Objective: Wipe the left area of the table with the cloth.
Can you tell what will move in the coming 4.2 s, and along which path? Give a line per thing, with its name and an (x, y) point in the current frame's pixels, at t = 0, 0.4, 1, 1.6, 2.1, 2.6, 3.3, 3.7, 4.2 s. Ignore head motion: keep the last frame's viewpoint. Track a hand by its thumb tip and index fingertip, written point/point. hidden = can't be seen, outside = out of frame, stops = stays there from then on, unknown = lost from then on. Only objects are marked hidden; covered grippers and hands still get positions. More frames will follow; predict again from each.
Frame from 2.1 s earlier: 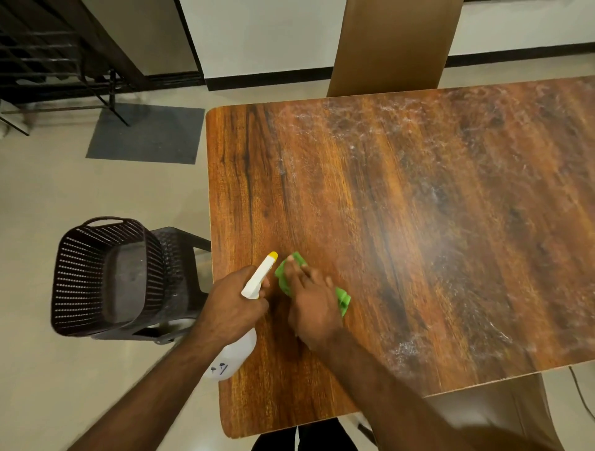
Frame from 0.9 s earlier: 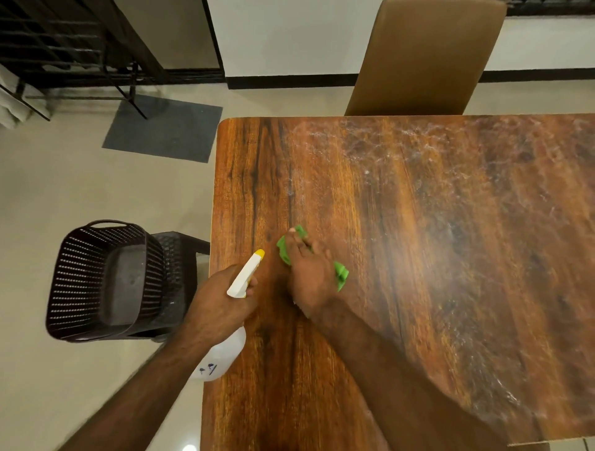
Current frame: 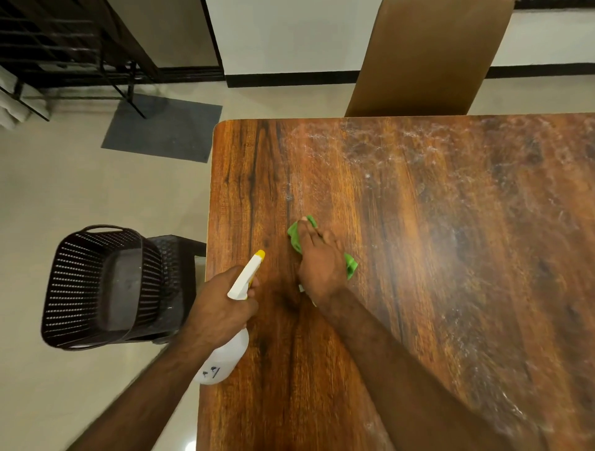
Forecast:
white spray bottle with yellow nozzle: (232, 342) (236, 331) (240, 309) (239, 288) (238, 277) (235, 274) (232, 255) (230, 239) (226, 218)
green cloth: (321, 251) (328, 256) (324, 251) (311, 228) (309, 217) (301, 216) (302, 228) (296, 189) (284, 179)
left hand: (252, 300)/(258, 290) (257, 291)/(261, 280) (258, 269)/(263, 259) (257, 247)/(260, 238) (256, 239)/(257, 229) (254, 236)/(255, 223) (250, 214)/(251, 207) (248, 205)/(251, 197) (240, 186)/(246, 177)
right hand: (309, 260)/(306, 218) (316, 266)/(314, 223) (310, 266)/(306, 222) (300, 242)/(292, 198) (290, 236)/(288, 189) (288, 237)/(276, 193) (290, 255)/(275, 210) (280, 206)/(270, 164) (269, 195)/(256, 156)

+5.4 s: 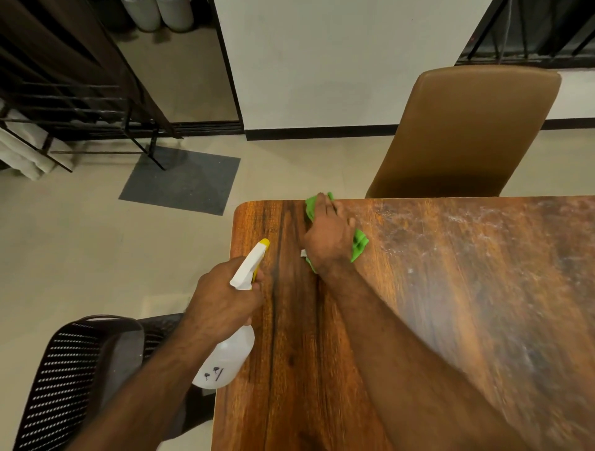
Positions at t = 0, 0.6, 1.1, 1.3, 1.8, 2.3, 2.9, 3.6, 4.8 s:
white spray bottle with yellow nozzle: (234, 339) (244, 354) (237, 375) (245, 372) (255, 366) (250, 373) (265, 393) (267, 443) outside
green cloth: (333, 232) (326, 262) (331, 242) (323, 258) (335, 239) (349, 230) (354, 262) (351, 328) (367, 434)
left hand: (258, 289)/(260, 282) (264, 301)/(272, 298) (259, 322)/(266, 312) (262, 323)/(272, 312) (273, 320)/(282, 307) (269, 321)/(278, 309) (287, 336)/(293, 324) (292, 380)/(298, 369) outside
right hand: (316, 226)/(326, 191) (302, 260)/(317, 215) (309, 238)/(321, 206) (304, 265)/(308, 228) (314, 240)/(329, 202) (337, 226)/(346, 188) (340, 266)/(345, 221) (339, 331)/(343, 281) (356, 428)/(357, 377)

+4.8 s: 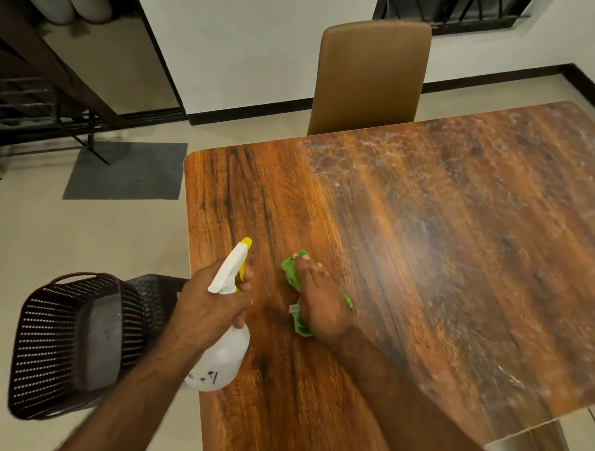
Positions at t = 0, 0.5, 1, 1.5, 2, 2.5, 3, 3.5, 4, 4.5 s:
white spray bottle with yellow nozzle: (229, 338) (231, 365) (233, 412) outside outside outside outside outside outside outside
green cloth: (313, 293) (336, 300) (326, 340) (329, 397) (334, 448) outside outside outside outside outside
left hand: (244, 299)/(253, 283) (250, 320)/(258, 307) (253, 362)/(260, 348) (262, 446)/(268, 426) outside outside outside outside outside outside
right hand: (306, 293)/(301, 255) (328, 302)/(336, 259) (315, 347)/(322, 298) (311, 404)/(317, 351) outside/(317, 397) outside/(342, 417) outside outside outside outside

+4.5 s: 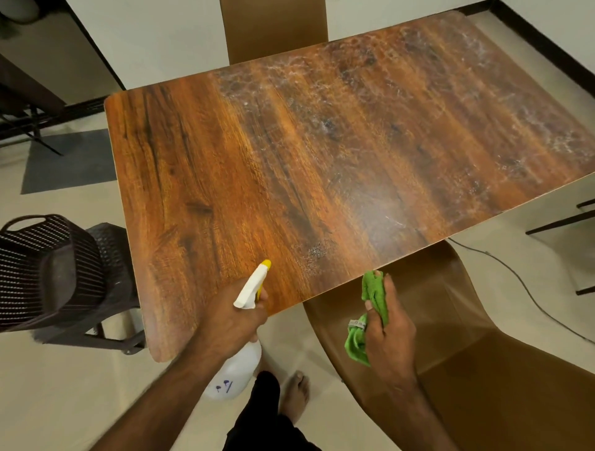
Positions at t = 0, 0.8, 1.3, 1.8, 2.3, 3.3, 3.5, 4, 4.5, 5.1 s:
white spray bottle with yellow nozzle: (241, 355) (235, 350) (223, 347) (222, 330) (221, 316) (219, 308) (216, 298) (210, 274) (208, 258) (201, 243)
green cloth: (368, 317) (312, 307) (318, 296) (320, 280) (298, 286) (305, 282) (315, 259) (288, 253) (301, 228) (289, 223)
left hand: (259, 313)/(264, 303) (259, 310)/(262, 289) (245, 306)/(247, 284) (246, 293)/(248, 274) (242, 277)/(246, 260) (242, 269)/(249, 258) (240, 263)/(247, 250) (235, 244)/(239, 232) (232, 230)/(236, 218) (226, 216)/(230, 201)
right hand: (371, 307)/(387, 275) (309, 313)/(299, 271) (321, 308)/(318, 257) (321, 288)/(321, 242) (288, 293)/(276, 250) (301, 288)/(284, 248) (305, 262)/(303, 224) (282, 262)/(264, 219) (299, 232)/(293, 192) (284, 224)/(274, 188)

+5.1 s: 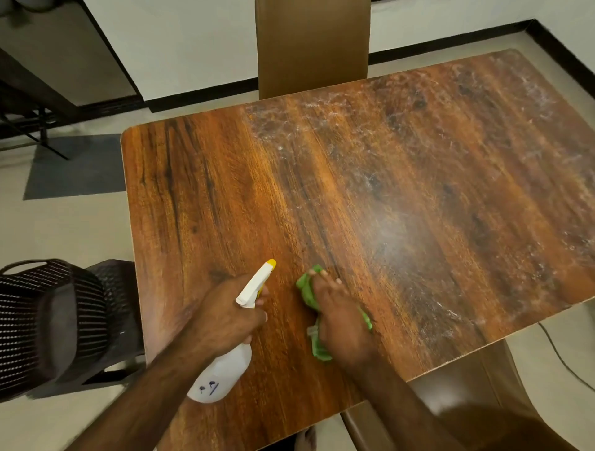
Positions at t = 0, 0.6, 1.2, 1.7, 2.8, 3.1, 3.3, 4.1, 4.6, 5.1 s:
white spray bottle with yellow nozzle: (232, 355) (216, 336) (209, 319) (219, 287) (229, 259) (225, 248) (225, 241) (219, 228) (215, 213) (213, 201)
green cloth: (330, 312) (298, 287) (316, 256) (292, 257) (294, 247) (298, 219) (299, 206) (273, 198) (289, 170) (270, 166)
left hand: (261, 315)/(267, 296) (245, 298)/(252, 281) (240, 284)/(245, 266) (240, 253)/(245, 235) (247, 227)/(252, 215) (243, 218)/(247, 204) (242, 211)/(247, 197) (235, 200)/(239, 185) (230, 185)/(234, 171) (227, 170)/(229, 158)
right hand: (322, 311)/(314, 268) (291, 290)/(277, 250) (313, 257)/(309, 217) (285, 262)/(270, 223) (287, 254)/(268, 215) (288, 225)/(282, 184) (294, 210)/(285, 171) (268, 208)/(252, 167) (282, 174)/(276, 136) (262, 174)/(252, 132)

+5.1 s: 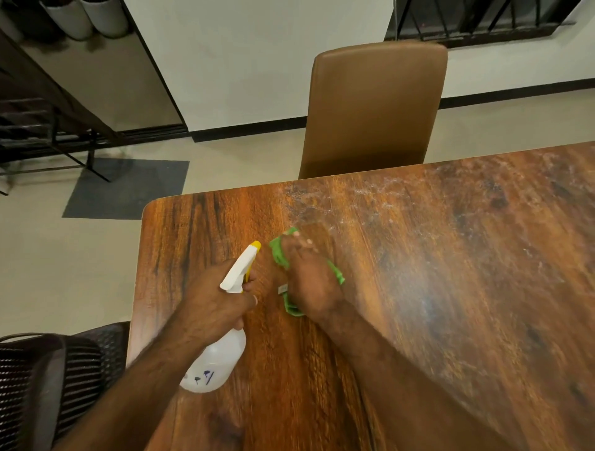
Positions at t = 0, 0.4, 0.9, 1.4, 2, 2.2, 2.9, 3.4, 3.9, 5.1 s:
white spray bottle with yellow nozzle: (225, 342) (225, 339) (220, 331) (216, 317) (214, 312) (209, 317) (214, 330) (224, 342) (236, 365) (250, 450)
green cloth: (304, 272) (299, 267) (312, 236) (283, 232) (310, 203) (306, 207) (331, 216) (341, 237) (350, 267) (380, 329)
left hand: (250, 296)/(254, 278) (247, 295)/(253, 278) (244, 289)/(250, 272) (242, 275)/(243, 259) (236, 273)/(239, 256) (233, 276)/(238, 259) (238, 290)/(242, 269) (251, 298)/(254, 282) (266, 319)/(273, 299) (287, 389)/(296, 367)
right hand: (293, 279)/(288, 230) (291, 276)/(277, 227) (303, 241)/(305, 194) (272, 237)/(269, 191) (299, 210)/(302, 164) (290, 211)/(306, 168) (321, 220)/(330, 179) (329, 240)/(343, 197) (334, 269)/(355, 223) (370, 333)/(380, 284)

